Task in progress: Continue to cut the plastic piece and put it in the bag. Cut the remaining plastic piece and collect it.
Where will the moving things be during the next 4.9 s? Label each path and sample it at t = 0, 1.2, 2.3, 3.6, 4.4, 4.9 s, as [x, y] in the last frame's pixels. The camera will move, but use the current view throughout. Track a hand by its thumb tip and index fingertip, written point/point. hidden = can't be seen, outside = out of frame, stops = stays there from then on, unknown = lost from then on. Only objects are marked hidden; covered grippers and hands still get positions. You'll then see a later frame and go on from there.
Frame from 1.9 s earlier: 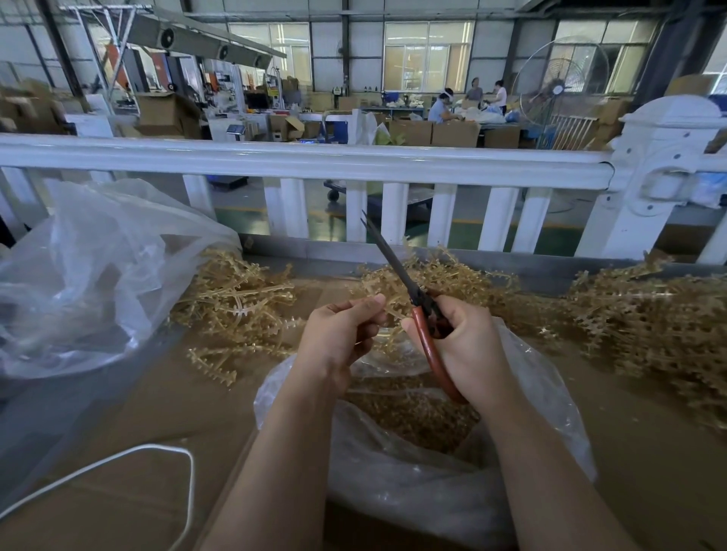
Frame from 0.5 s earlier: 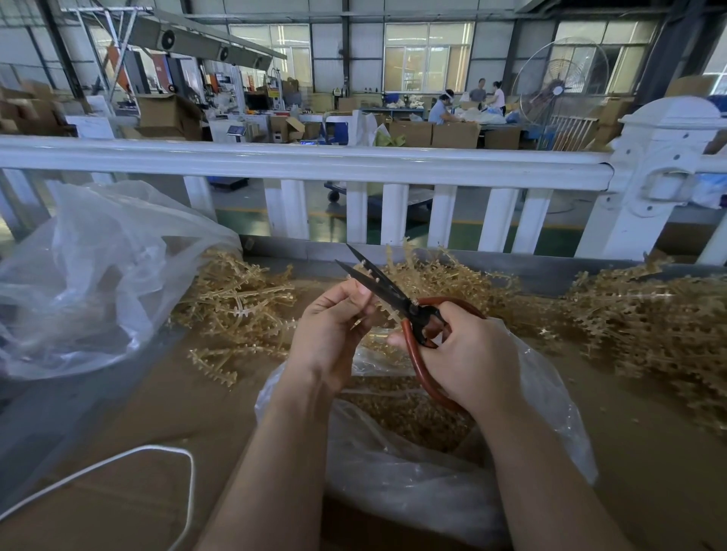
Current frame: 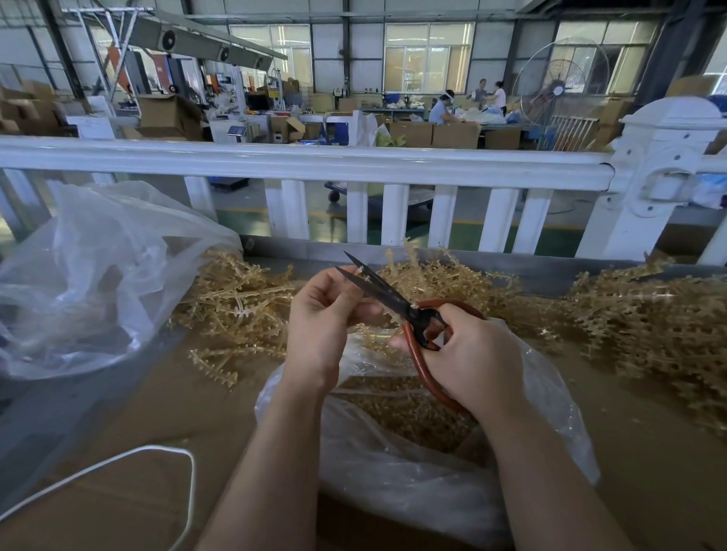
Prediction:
left hand: [359, 285]/[366, 279] [367, 298]/[363, 295] [360, 288]/[364, 285] [358, 285]/[367, 290] [365, 291]/[377, 302] [369, 290]/[378, 288]
right hand: [394, 337]/[420, 330] [385, 340]/[413, 336] [390, 339]/[419, 338] [395, 333]/[424, 325] [397, 330]/[426, 332] [405, 327]/[431, 340]

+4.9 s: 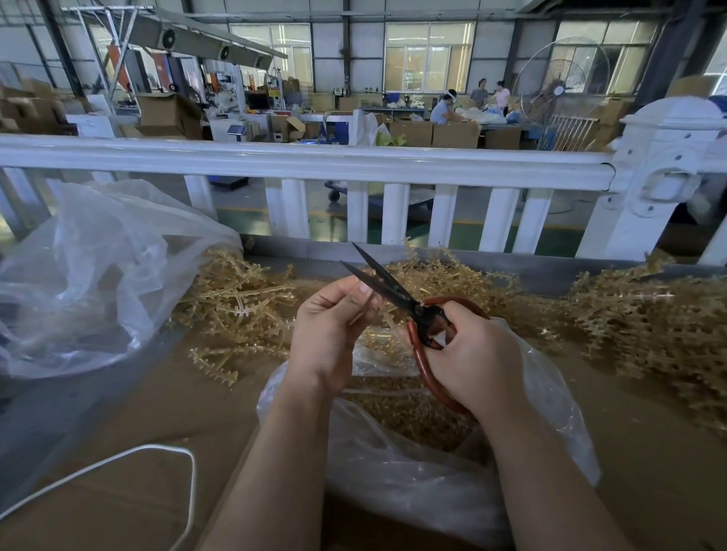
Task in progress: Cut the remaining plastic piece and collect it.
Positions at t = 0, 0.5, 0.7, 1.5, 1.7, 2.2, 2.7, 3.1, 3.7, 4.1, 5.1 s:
red-handled scissors: [417, 310] [416, 309] [416, 311] [417, 312] [417, 311] [418, 310] [423, 306] [462, 285] [460, 285] [456, 288] [467, 283]
golden plastic sprig: [377, 298] [377, 298] [376, 299] [375, 296] [376, 295] [381, 299] [373, 300] [352, 287] [330, 263] [262, 295] hidden
left hand: [372, 289]/[381, 287] [373, 290]/[375, 287] [371, 292]/[376, 292] [371, 287]/[378, 285] [373, 290]/[378, 290] [378, 293]/[383, 297] [358, 284]/[360, 282] [331, 279]/[334, 275] [291, 269]/[290, 263] [247, 306]/[233, 297] [388, 308]/[389, 306]
right hand: [408, 326]/[434, 340] [401, 328]/[432, 336] [396, 330]/[428, 335] [406, 329]/[422, 335] [400, 329]/[429, 339] [403, 326]/[438, 343] [398, 327]/[430, 339] [432, 297]/[443, 323] [433, 299]/[447, 326] [430, 300]/[442, 328] [441, 295]/[450, 324]

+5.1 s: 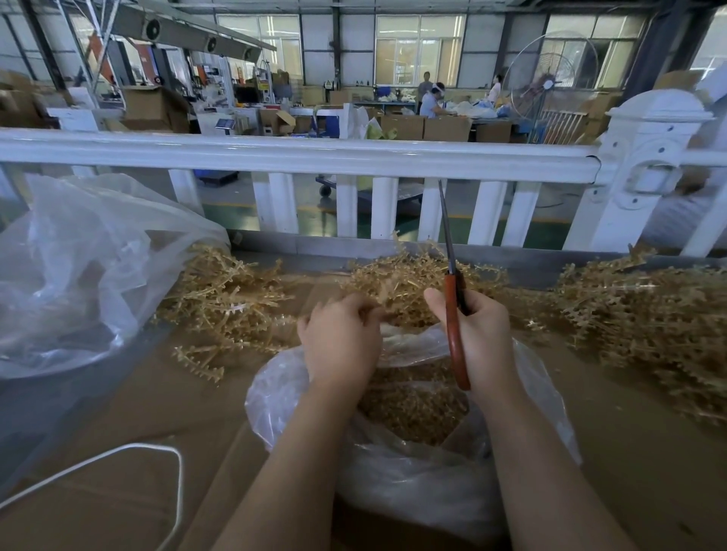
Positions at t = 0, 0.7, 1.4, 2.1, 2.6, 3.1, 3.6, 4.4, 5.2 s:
red-handled scissors: [452, 276] [467, 271] [465, 268] [487, 266] [449, 272] [448, 271] [443, 274] [411, 301] [407, 307]
golden plastic sprig: [381, 318] [371, 267] [394, 318] [407, 287] [387, 288] [384, 287] [376, 288] [337, 274] [330, 273]
left hand: [375, 302]/[376, 300] [367, 270]/[370, 271] [385, 322]/[403, 308] [435, 312]/[393, 291] [411, 304]/[407, 303] [403, 301]/[408, 306] [408, 315]/[398, 307] [373, 283]/[361, 279] [363, 283]/[354, 271]
right hand: [427, 288]/[436, 317] [433, 285]/[431, 308] [429, 287]/[426, 299] [443, 271]/[438, 281] [407, 293]/[411, 300] [406, 297]/[406, 297] [402, 303]/[408, 302] [379, 329]/[408, 321] [380, 336]/[416, 338]

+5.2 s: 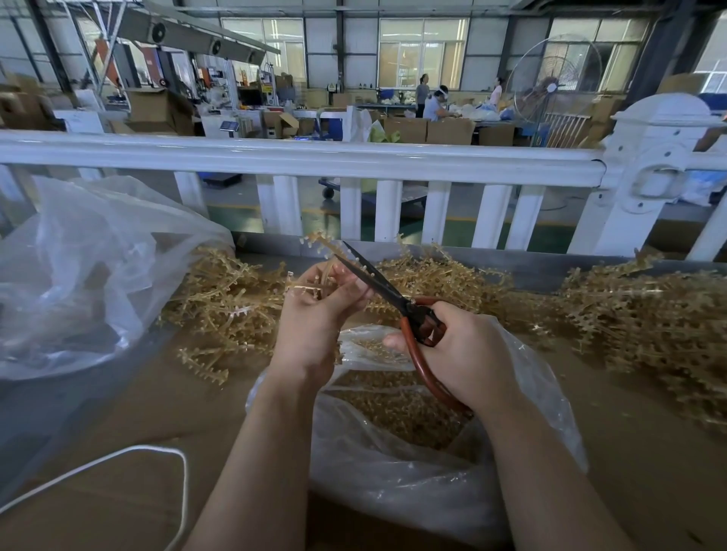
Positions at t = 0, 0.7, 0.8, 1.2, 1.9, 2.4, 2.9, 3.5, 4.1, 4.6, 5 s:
golden plastic sprig: [335, 276] [336, 284] [335, 284] [336, 286] [338, 287] [341, 288] [344, 291] [345, 301] stops
left hand: [367, 287]/[358, 274] [375, 301]/[370, 296] [373, 303]/[368, 298] [374, 305]/[369, 298] [377, 311]/[370, 304] [383, 313]/[374, 305] [360, 285]/[362, 282] [364, 288]/[364, 294] [366, 298]/[370, 302] [367, 295]/[371, 304] [366, 296]/[363, 299]
right hand: [384, 339]/[420, 341] [384, 339]/[412, 328] [385, 341]/[411, 327] [384, 344]/[414, 334] [382, 342]/[412, 331] [382, 342]/[410, 329] [381, 340]/[412, 339] [384, 338]/[410, 322] [383, 342]/[410, 326] [383, 340]/[408, 325] [385, 340]/[413, 330]

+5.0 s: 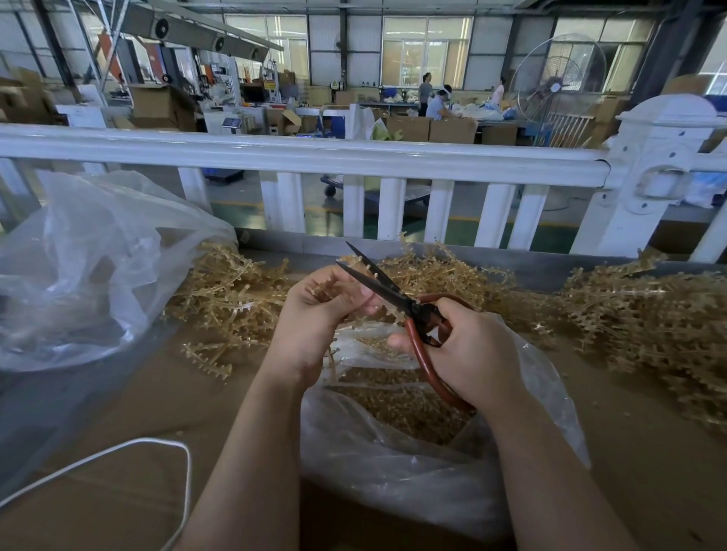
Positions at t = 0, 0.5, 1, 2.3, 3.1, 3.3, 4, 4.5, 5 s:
golden plastic sprig: [356, 296] [356, 299] [361, 297] [363, 308] [364, 314] [364, 314] [362, 320] stops
left hand: [372, 292]/[369, 295] [370, 297]/[376, 293] [383, 300]/[383, 299] [366, 289]/[365, 293] [374, 299]/[374, 294] [374, 299]/[377, 294] [367, 303]/[376, 297] [371, 307]/[379, 306] [374, 306]/[380, 305]

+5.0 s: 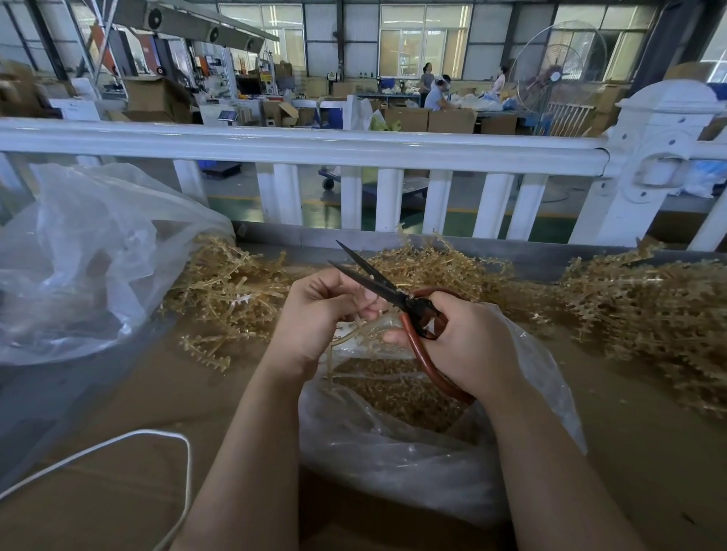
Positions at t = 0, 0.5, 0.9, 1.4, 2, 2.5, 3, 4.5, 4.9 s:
red-handled scissors: [410, 302] [407, 305] [407, 306] [415, 293] [457, 269] [462, 266] [440, 277] [407, 300] [407, 301]
golden plastic sprig: [360, 317] [358, 319] [358, 321] [381, 320] [391, 313] [394, 291] [363, 264] [350, 252] [349, 249]
left hand: [370, 298]/[377, 297] [369, 301]/[377, 294] [369, 300]/[377, 296] [385, 305]/[383, 306] [389, 291]/[389, 304] [400, 315]/[399, 320] [362, 282]/[366, 281] [364, 284]/[344, 271] [363, 284]/[360, 275]
right hand: [387, 327]/[406, 312] [384, 330]/[403, 314] [384, 330]/[404, 315] [391, 319]/[401, 318] [423, 291]/[427, 303] [426, 287]/[437, 311] [409, 291]/[421, 306] [381, 327]/[405, 314] [385, 327]/[407, 315]

